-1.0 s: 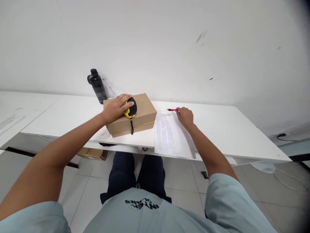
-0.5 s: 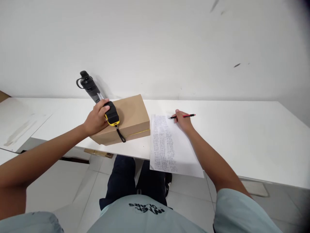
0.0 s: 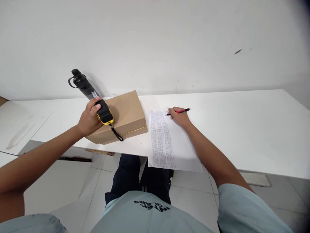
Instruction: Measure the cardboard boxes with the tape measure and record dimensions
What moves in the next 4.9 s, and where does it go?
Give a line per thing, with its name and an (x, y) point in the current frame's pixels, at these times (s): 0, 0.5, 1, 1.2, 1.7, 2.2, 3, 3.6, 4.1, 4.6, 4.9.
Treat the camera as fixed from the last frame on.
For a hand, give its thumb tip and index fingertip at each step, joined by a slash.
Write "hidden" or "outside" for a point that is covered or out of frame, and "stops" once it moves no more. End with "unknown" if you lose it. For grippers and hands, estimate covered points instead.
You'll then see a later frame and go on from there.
yellow and black tape measure: (104, 113) (105, 112) (106, 112) (106, 111) (106, 112) (105, 111) (101, 106) (102, 106) (98, 103) (99, 104) (102, 104)
red and black pen: (178, 112) (179, 111) (179, 111) (179, 110) (179, 110) (180, 110) (181, 110) (180, 110) (180, 110) (179, 115) (174, 118)
left hand: (109, 118)/(100, 105) (110, 118)/(102, 104) (110, 118)/(102, 105) (110, 117)/(102, 104) (110, 117)/(102, 103) (110, 117)/(101, 102) (111, 117)/(96, 95) (111, 118)/(97, 94) (109, 114)/(92, 92) (108, 114)/(91, 94) (111, 114)/(95, 95)
right hand: (168, 108)/(172, 117) (169, 110)/(173, 117) (168, 109)/(173, 115) (169, 108)/(172, 114) (169, 108)/(171, 114) (171, 109)/(174, 114) (171, 106)/(173, 114) (171, 107)/(173, 113) (172, 108)/(177, 113) (171, 110)/(174, 115) (174, 115)/(173, 109)

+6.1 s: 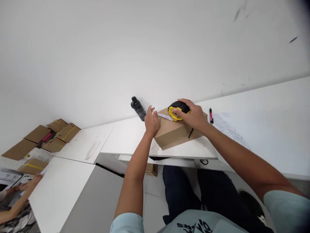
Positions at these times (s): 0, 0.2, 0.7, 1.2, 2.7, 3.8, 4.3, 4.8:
yellow and black tape measure: (178, 111) (192, 115) (204, 131) (187, 157) (181, 135) (187, 120) (192, 105) (190, 102)
left hand: (156, 110)/(152, 104) (160, 111)/(161, 110) (163, 113)/(164, 117) (164, 116)/(165, 113) (163, 115)/(164, 114) (144, 119)/(136, 115) (145, 126)/(141, 124) (169, 127)/(158, 121)
right hand: (172, 110)/(175, 102) (187, 112)/(193, 103) (197, 138)/(213, 123) (179, 164)/(190, 153) (172, 142)/(180, 129) unknown

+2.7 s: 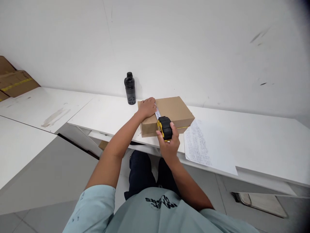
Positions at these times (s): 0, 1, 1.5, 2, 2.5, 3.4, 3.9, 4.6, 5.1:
yellow and black tape measure: (165, 128) (176, 116) (184, 104) (184, 100) (184, 99) (185, 87) (190, 88) stops
cardboard box with yellow tape: (166, 116) (166, 116) (166, 116) (166, 116) (163, 113) (164, 110) stops
left hand: (154, 105)/(155, 104) (136, 100)/(128, 93) (135, 109)/(131, 105) (157, 117)/(147, 108) (158, 116)/(147, 108) (165, 115)/(153, 108) stops

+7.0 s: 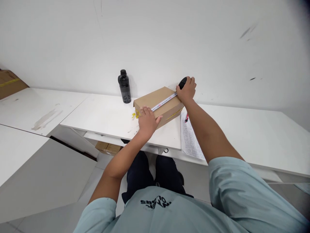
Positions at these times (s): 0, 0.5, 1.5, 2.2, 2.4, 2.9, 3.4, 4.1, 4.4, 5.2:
yellow and black tape measure: (183, 84) (181, 85) (181, 85) (180, 84) (181, 84) (181, 84) (184, 90) (208, 96) (196, 88) (203, 84)
cardboard box with yellow tape: (158, 107) (158, 107) (158, 107) (158, 107) (158, 107) (158, 107) (155, 109) (147, 108) (142, 113) (143, 116)
left hand: (160, 115)/(148, 107) (160, 115)/(148, 108) (159, 115)/(147, 108) (159, 115)/(147, 108) (159, 116)/(147, 108) (159, 116)/(148, 108) (160, 116)/(149, 104) (140, 132)/(129, 119) (133, 139)/(126, 128) (140, 114)/(134, 95)

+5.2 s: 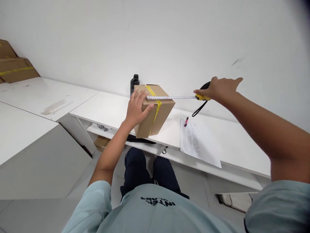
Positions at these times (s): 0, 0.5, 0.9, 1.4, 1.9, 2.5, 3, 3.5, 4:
yellow and black tape measure: (204, 91) (200, 95) (201, 92) (197, 91) (190, 90) (185, 90) (196, 90) (189, 90) (189, 91)
left hand: (152, 107)/(148, 93) (157, 111)/(146, 91) (157, 111)/(150, 98) (154, 113)/(144, 101) (156, 110)/(143, 101) (153, 110)/(140, 94) (152, 111)/(146, 95) (151, 112)/(145, 96) (151, 105)/(147, 94)
right hand: (195, 93)/(212, 89) (192, 95)/(208, 92) (194, 93)/(209, 89) (190, 92)/(205, 88) (178, 90)/(193, 86) (175, 88)/(185, 85) (190, 93)/(201, 84) (177, 93)/(188, 80) (180, 93)/(191, 81)

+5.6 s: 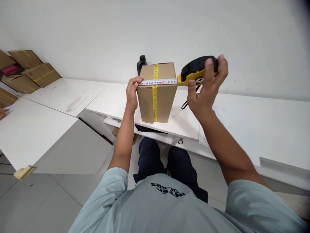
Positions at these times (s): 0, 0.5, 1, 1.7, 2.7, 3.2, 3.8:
yellow and black tape measure: (198, 71) (186, 65) (178, 61) stops
cardboard box with yellow tape: (156, 93) (157, 91) (162, 85) stops
red and black pen: (210, 104) (210, 104) (210, 104) (210, 104) (210, 104) (210, 104) (192, 89)
sheet of paper with handwriting: (230, 134) (230, 134) (230, 134) (222, 118) (191, 109) (191, 113) (195, 105)
left hand: (136, 79)/(140, 82) (139, 87)/(142, 78) (154, 108)/(152, 105) (190, 130)/(192, 129) (193, 103)/(189, 94) (197, 102)/(194, 96) (187, 99)/(188, 99)

